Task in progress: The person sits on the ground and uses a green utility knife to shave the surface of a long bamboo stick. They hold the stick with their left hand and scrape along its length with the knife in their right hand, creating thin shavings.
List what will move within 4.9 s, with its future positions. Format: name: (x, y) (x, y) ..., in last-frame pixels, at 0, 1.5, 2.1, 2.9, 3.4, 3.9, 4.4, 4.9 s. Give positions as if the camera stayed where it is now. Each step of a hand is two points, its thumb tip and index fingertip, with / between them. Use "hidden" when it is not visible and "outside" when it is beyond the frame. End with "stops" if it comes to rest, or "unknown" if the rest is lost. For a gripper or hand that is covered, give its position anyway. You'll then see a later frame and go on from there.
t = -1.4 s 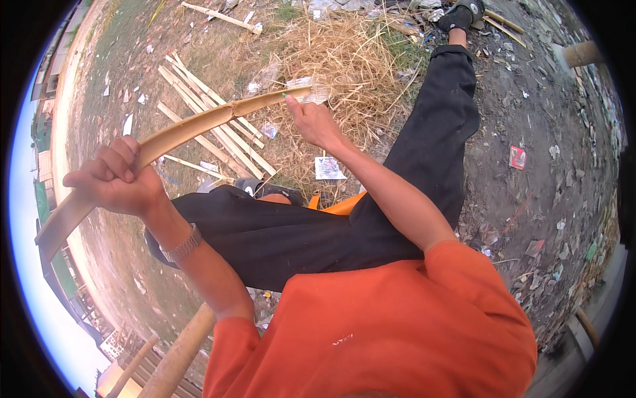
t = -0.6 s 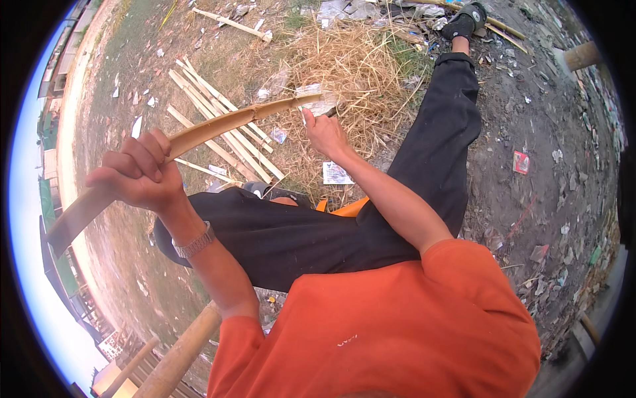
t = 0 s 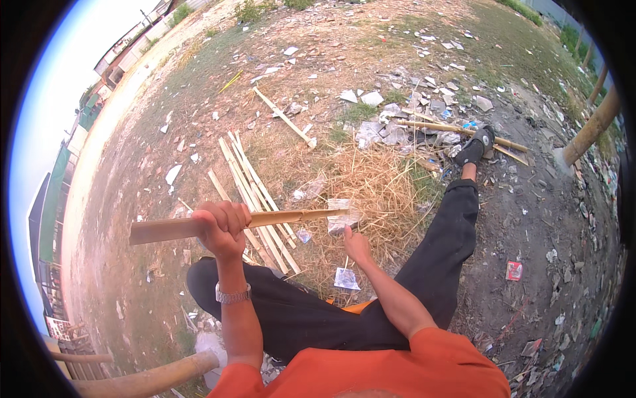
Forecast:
long split bamboo strip: (270, 218) (274, 220) (283, 221) (268, 221) (273, 225) stops
green-handled utility knife: (346, 226) (345, 224) (349, 219) (327, 220) (335, 229) (333, 227) (335, 223) (349, 226)
left hand: (192, 217)/(221, 229) (174, 220)/(205, 235) (177, 236)/(212, 248) (168, 229)/(205, 230) (172, 250)/(211, 243) (173, 253)/(212, 241) (171, 248)/(209, 236) (166, 246)/(207, 235)

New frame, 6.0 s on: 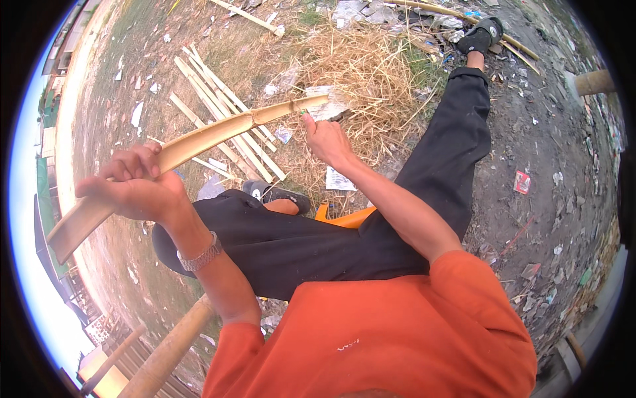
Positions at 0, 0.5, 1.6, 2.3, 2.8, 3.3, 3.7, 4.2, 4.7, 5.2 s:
long split bamboo strip: (209, 136) (211, 134) (218, 129) (210, 132) (207, 135) (204, 137) (207, 141) (220, 143) (221, 140) (225, 132)
green-handled utility knife: (304, 112) (312, 113) (338, 105) (342, 110) (341, 104) (342, 120) (307, 127) (305, 127) (316, 118) (314, 121)
left hand: (74, 192)/(125, 182) (73, 193)/(124, 182) (72, 201)/(128, 185) (75, 193)/(123, 182) (79, 185)/(123, 180) (81, 190)/(129, 180) (92, 214)/(140, 187) (105, 245)/(148, 196) (101, 239)/(145, 193) (94, 218)/(141, 186)
right hand: (305, 115)/(316, 138) (319, 114)/(329, 136) (339, 107)/(348, 119) (341, 110)/(350, 122) (341, 102)/(353, 120) (344, 116)/(355, 126) (312, 124)/(330, 156) (313, 129)/(326, 152) (317, 123)/(329, 145) (314, 122)/(322, 144)

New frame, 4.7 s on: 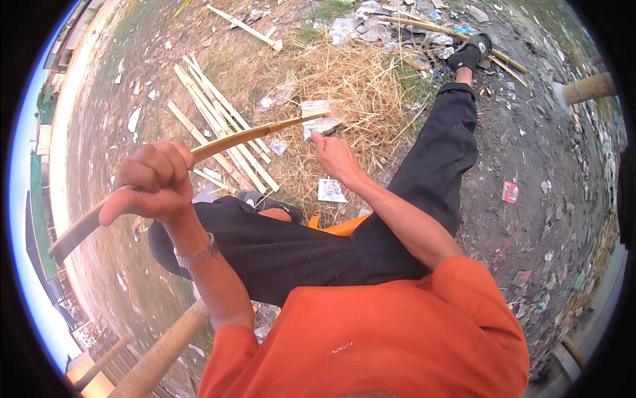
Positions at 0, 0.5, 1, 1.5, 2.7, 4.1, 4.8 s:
long split bamboo strip: (227, 142) (230, 135) (214, 139) (215, 140) (212, 142) (207, 143) (206, 158)
green-handled utility knife: (311, 130) (309, 133) (298, 133) (315, 131) (307, 128) (330, 118) (311, 127)
left hand: (104, 227)/(150, 187) (98, 206)/(147, 181) (91, 185)/(139, 176) (92, 189)/(143, 179) (86, 181)/(137, 178) (88, 183)/(137, 179) (97, 201)/(147, 177)
right hand: (312, 134)/(322, 156) (309, 134)/(316, 155) (306, 134)/(313, 153) (318, 133)/(325, 153) (310, 127)/(318, 147) (330, 120)/(341, 132) (317, 128)/(326, 146)

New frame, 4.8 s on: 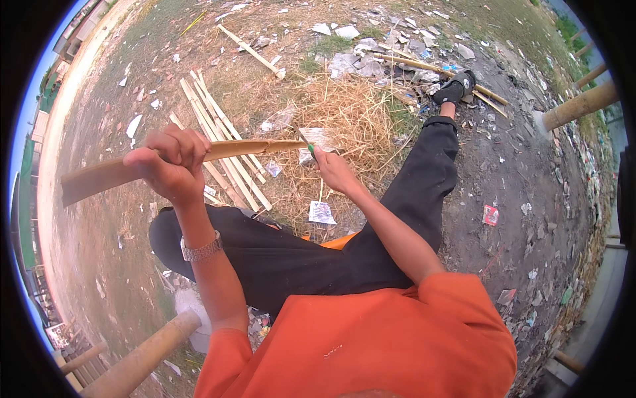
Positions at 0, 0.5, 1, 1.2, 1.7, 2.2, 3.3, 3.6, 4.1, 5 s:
long split bamboo strip: (235, 148) (247, 151) (244, 153) (232, 150) (229, 150) (237, 146) (229, 142) (227, 142) (215, 148) (236, 145)
green-handled utility knife: (311, 148) (315, 158) (306, 152) (301, 150) (312, 147) (320, 159) (331, 153) (320, 154) (325, 154) (293, 158)
left hand: (123, 162)/(173, 157) (127, 197)/(176, 173) (123, 196)/(175, 169) (114, 186)/(165, 164) (113, 184)/(161, 165) (111, 187)/(160, 165) (103, 161)/(148, 159) (102, 148)/(148, 153) (103, 153)/(141, 165) (112, 147)/(160, 158)
right hand: (317, 149)/(323, 167) (315, 158)/(319, 173) (310, 154)/(315, 165) (305, 155)/(312, 164) (316, 156)/(318, 166) (320, 159)/(321, 172) (328, 154)/(336, 166) (322, 152)/(324, 165) (325, 153)/(331, 164) (295, 161)/(299, 179)

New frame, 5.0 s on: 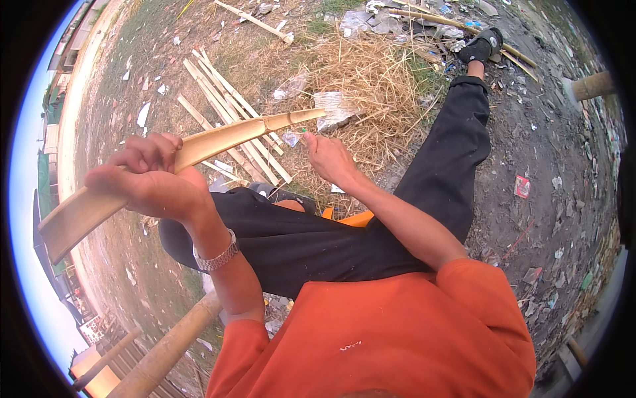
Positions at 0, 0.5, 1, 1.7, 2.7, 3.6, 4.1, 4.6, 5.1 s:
long split bamboo strip: (221, 138) (223, 141) (196, 146) (213, 137) (220, 134) (222, 132) (232, 140) (233, 139) (237, 137)
green-handled utility knife: (304, 131) (295, 130) (309, 125) (318, 127) (321, 124) (338, 118) (316, 124) (317, 125) (325, 121)
left hand: (85, 181)/(140, 172) (85, 184)/(141, 176) (104, 179)/(154, 170) (99, 175)/(150, 169) (85, 180)/(139, 176) (82, 188)/(137, 173) (103, 240)/(150, 187) (101, 232)/(149, 183) (100, 227)/(150, 179)
right hand: (306, 135)/(313, 153) (303, 132)/(313, 150) (312, 127)/(319, 140) (318, 131)/(326, 144) (324, 123)/(333, 139) (337, 119)/(347, 130) (317, 126)/(331, 156) (319, 128)/(331, 156) (325, 125)/(335, 148)

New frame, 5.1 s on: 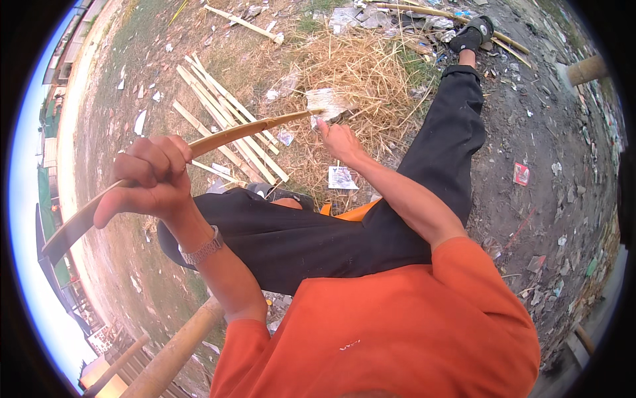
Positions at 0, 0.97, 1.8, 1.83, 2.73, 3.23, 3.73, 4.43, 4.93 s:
long split bamboo strip: (225, 136) (220, 136) (212, 149) (211, 150) (218, 142) (218, 141) (220, 139) (221, 139) (223, 135)
green-handled utility knife: (317, 117) (332, 120) (286, 126) (286, 126) (294, 126) (301, 127) (303, 127) (325, 123) (319, 118)
left hand: (98, 230)/(143, 182) (95, 232)/(141, 186) (104, 241)/(144, 192) (104, 240)/(143, 192) (99, 237)/(143, 185) (99, 239)/(145, 187) (96, 233)/(141, 180) (97, 240)/(142, 184) (90, 233)/(134, 185)
right hand: (317, 122)/(329, 144) (334, 119)/(342, 132) (291, 128)/(309, 148) (291, 128)/(308, 148) (298, 134)/(315, 167) (304, 132)/(316, 161) (306, 128)/(318, 154) (326, 124)/(335, 147) (321, 120)/(329, 140)

